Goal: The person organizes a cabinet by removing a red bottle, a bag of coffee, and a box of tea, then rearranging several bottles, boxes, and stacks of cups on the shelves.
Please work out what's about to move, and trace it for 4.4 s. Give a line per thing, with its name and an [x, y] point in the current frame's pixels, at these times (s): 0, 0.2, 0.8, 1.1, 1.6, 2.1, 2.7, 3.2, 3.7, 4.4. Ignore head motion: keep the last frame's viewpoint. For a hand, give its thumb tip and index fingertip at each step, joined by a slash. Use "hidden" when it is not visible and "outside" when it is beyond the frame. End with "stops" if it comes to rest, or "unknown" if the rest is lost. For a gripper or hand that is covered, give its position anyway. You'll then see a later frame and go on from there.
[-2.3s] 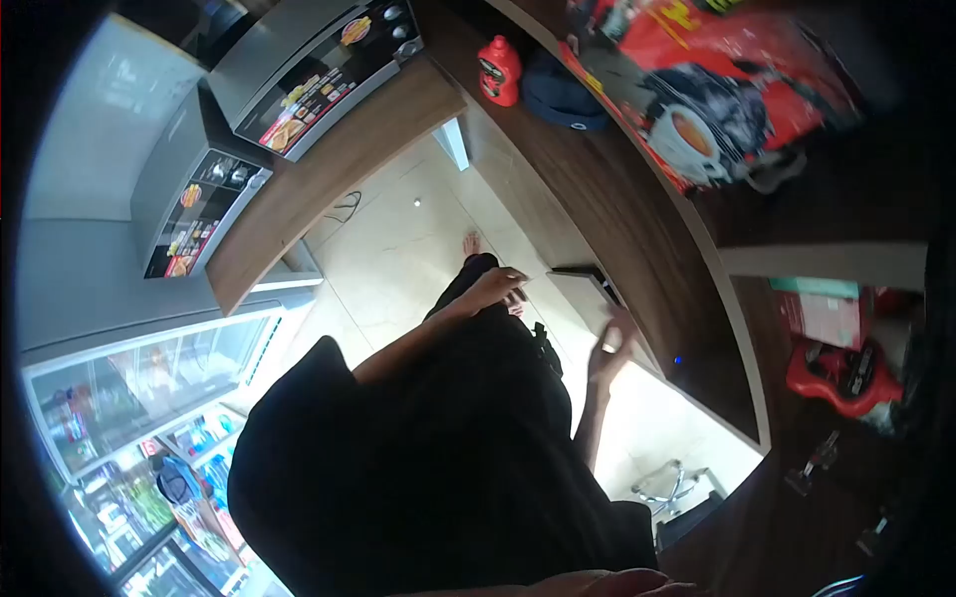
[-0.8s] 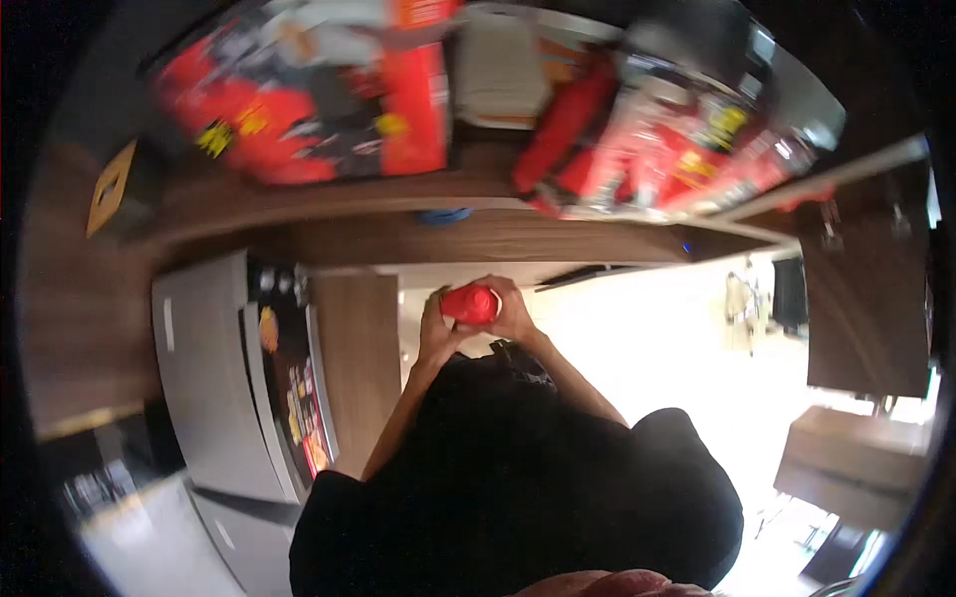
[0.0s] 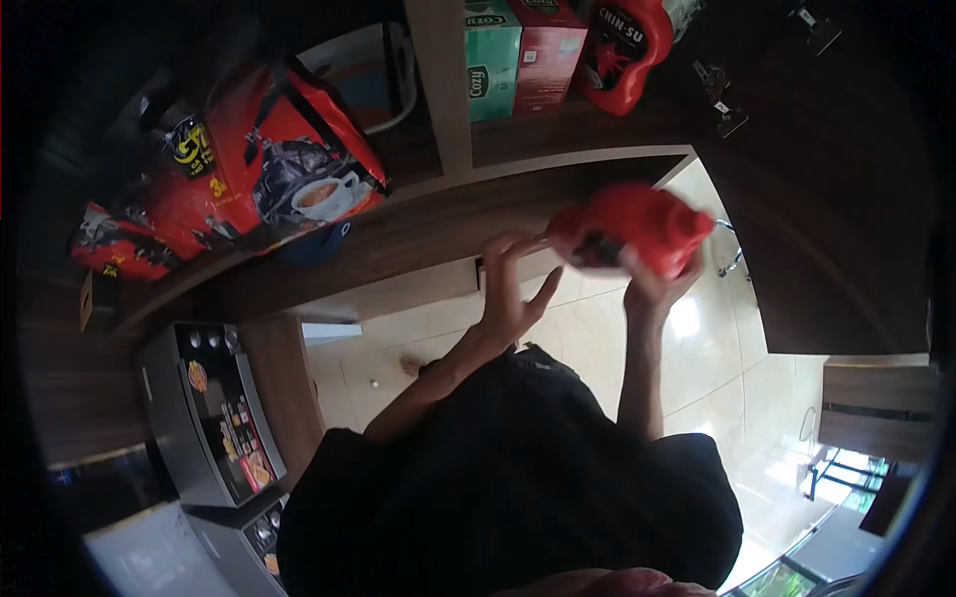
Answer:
red Chin-su sauce bottle: [624, 233] [673, 126] [623, 40] [607, 27] [610, 57] stops
large red and black G7 coffee bag: [254, 161] [254, 161] [254, 161] [254, 161] [254, 161] [245, 138] [326, 214] [580, 290] [649, 85] [605, 53]
left hand: [559, 276]/[535, 239] [624, 225]/[627, 172] [609, 170]/[599, 113] [602, 180]/[591, 136] [505, 251]/[470, 230] [259, 265]/[189, 277] [291, 278]/[264, 269] [476, 328]/[415, 267] [594, 196]/[504, 145] [581, 156]/[504, 110]
right hand: [616, 249]/[660, 197] [665, 116]/[708, 98] [599, 42]/[657, 33] [582, 46]/[619, 46] [553, 195]/[568, 206] [306, 234]/[324, 124] [327, 267]/[354, 221] [579, 334]/[639, 284] [676, 159]/[713, 131] [652, 119]/[686, 93]

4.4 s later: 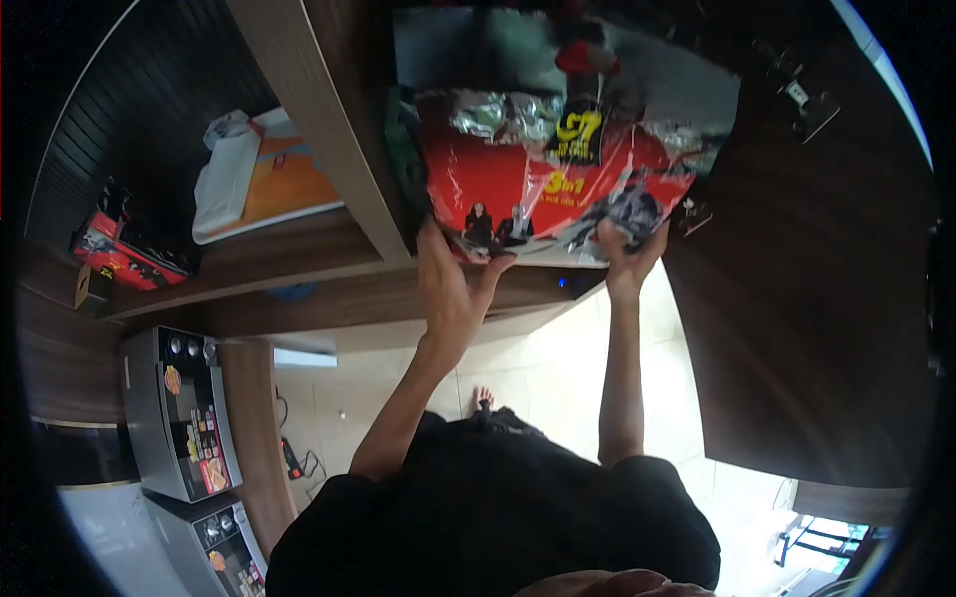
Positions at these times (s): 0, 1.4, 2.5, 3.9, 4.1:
large red and black G7 coffee bag: [560, 142] [664, 127] [534, 32] [477, 46] [486, 60]
left hand: [512, 258]/[438, 209] [553, 275]/[430, 172] [503, 82]/[385, 35] [514, 163]/[450, 100] [512, 157]/[451, 109]
right hand: [600, 219]/[647, 188] [709, 242]/[731, 224] outside [464, 75]/[563, 8] [535, 215]/[621, 178]

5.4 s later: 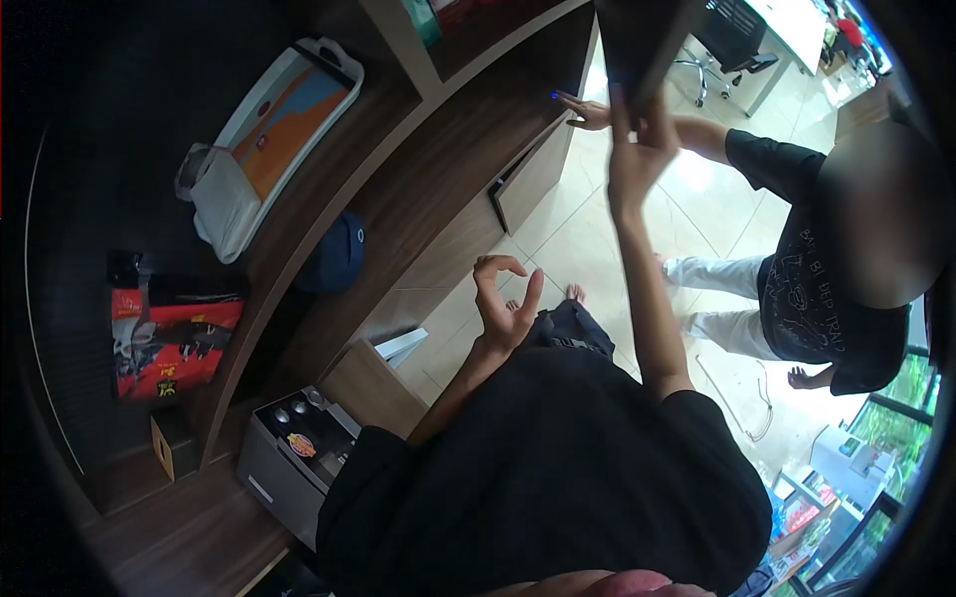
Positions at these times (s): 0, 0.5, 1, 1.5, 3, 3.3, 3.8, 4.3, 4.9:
dark wooden cabinet door: [645, 52] outside [675, 10] stops
left hand: [537, 272]/[512, 262] [580, 305]/[565, 295] [666, 356]/[648, 351] [665, 362]/[647, 360] [650, 356]/[656, 348] [648, 355]/[655, 347] [655, 361]/[646, 357] [652, 361]/[659, 354] [668, 365]/[662, 354]
right hand: [610, 96]/[654, 64] [592, 167]/[598, 122] [607, 326]/[603, 315] [604, 346]/[599, 336] [602, 359]/[594, 355] stops

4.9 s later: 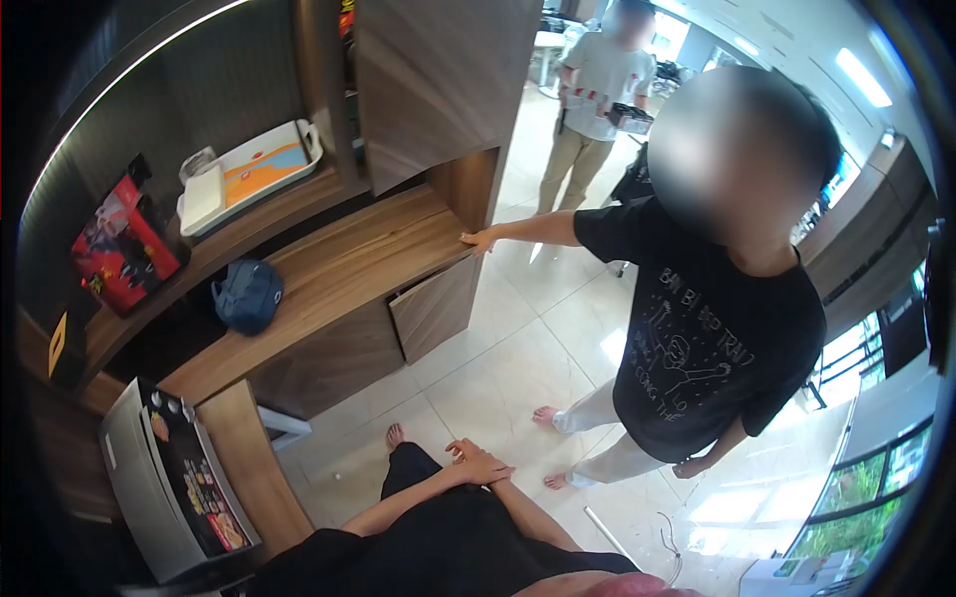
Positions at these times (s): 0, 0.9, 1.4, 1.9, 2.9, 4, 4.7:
dark wooden cabinet door: [441, 82] [441, 82] [419, 90] stops
left hand: [513, 467]/[512, 461] [410, 216]/[400, 189] [371, 163]/[365, 129] [369, 157]/[362, 126] [486, 396]/[482, 386] [487, 429]/[488, 431] [365, 409]/[367, 415]
right hand: [453, 456]/[448, 450] [454, 443]/[451, 435] [457, 438]/[454, 429] [457, 435]/[454, 428] [456, 443]/[449, 433] [455, 449]/[449, 439] [351, 136]/[359, 99]

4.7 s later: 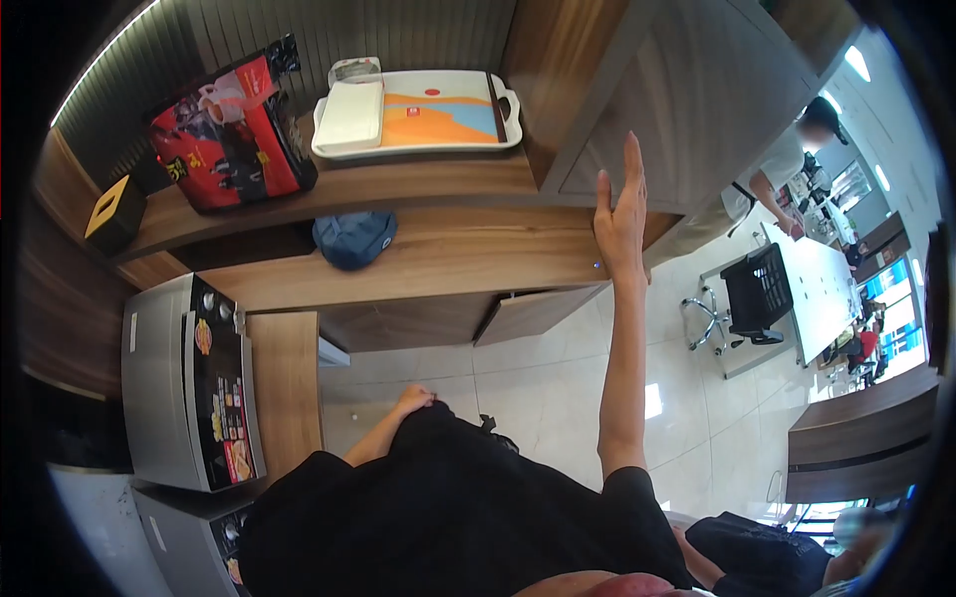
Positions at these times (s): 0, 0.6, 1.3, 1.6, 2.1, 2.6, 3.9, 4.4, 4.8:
dark wooden cabinet door: [687, 119] [677, 103] [697, 108] [724, 128] [768, 188] [791, 240] [808, 231] stops
left hand: [432, 395]/[429, 400] [381, 395]/[374, 399] [387, 369]/[386, 368] [378, 399]/[374, 402] [385, 386]/[381, 389] [405, 376]/[402, 377] [513, 385]/[501, 388] [661, 207]/[657, 193] [655, 169]/[643, 162]
right hand: [607, 174]/[636, 137] [596, 132]/[624, 106] [594, 134]/[653, 125] [623, 169]/[659, 177] [693, 256]/[726, 295] [747, 319]/[758, 350] [728, 308]/[732, 317] [659, 162]/[680, 156] [658, 177]/[682, 179]

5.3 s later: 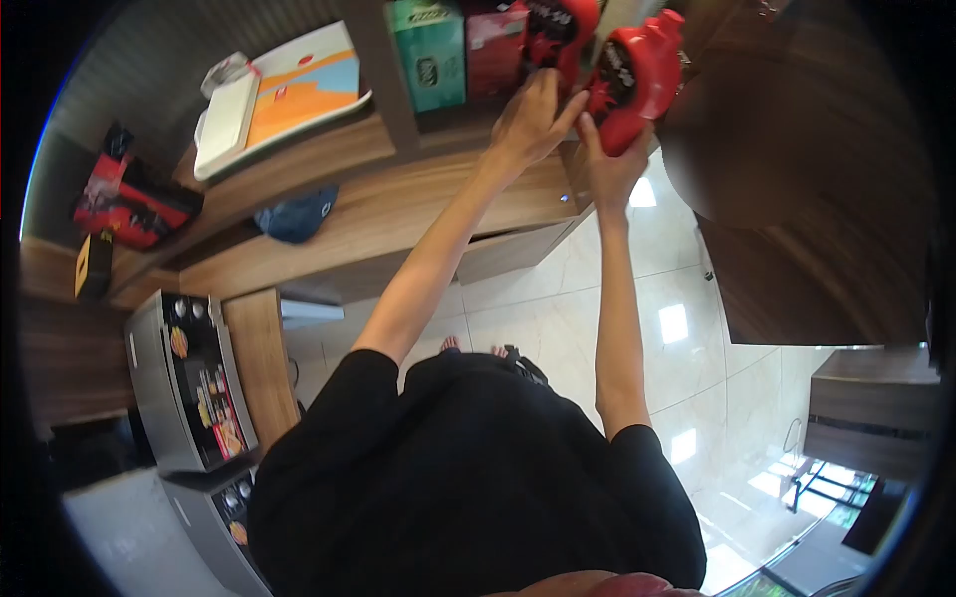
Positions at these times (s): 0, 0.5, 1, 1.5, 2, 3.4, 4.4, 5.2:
red Chin-su sauce bottle: [556, 30] [556, 30] [556, 30] [556, 30] [556, 30] [568, 43] [407, 282] [340, 223]
red Chin-su sauce bottle: [633, 82] [534, 306] [471, 324] [407, 233] [411, 205] stops
left hand: [586, 101]/[560, 85] [545, 342]/[537, 290] [493, 339]/[467, 312] [415, 246]/[401, 224] [414, 227]/[400, 202] [566, 117]/[533, 95] [438, 285]/[394, 284] [360, 217]/[324, 220]
right hand: [583, 118]/[637, 103] [531, 343]/[534, 321] [480, 333]/[477, 312] [426, 241]/[422, 220] [424, 221]/[428, 203] [549, 96]/[587, 74] [429, 306]/[420, 274] [386, 263]/[385, 240]

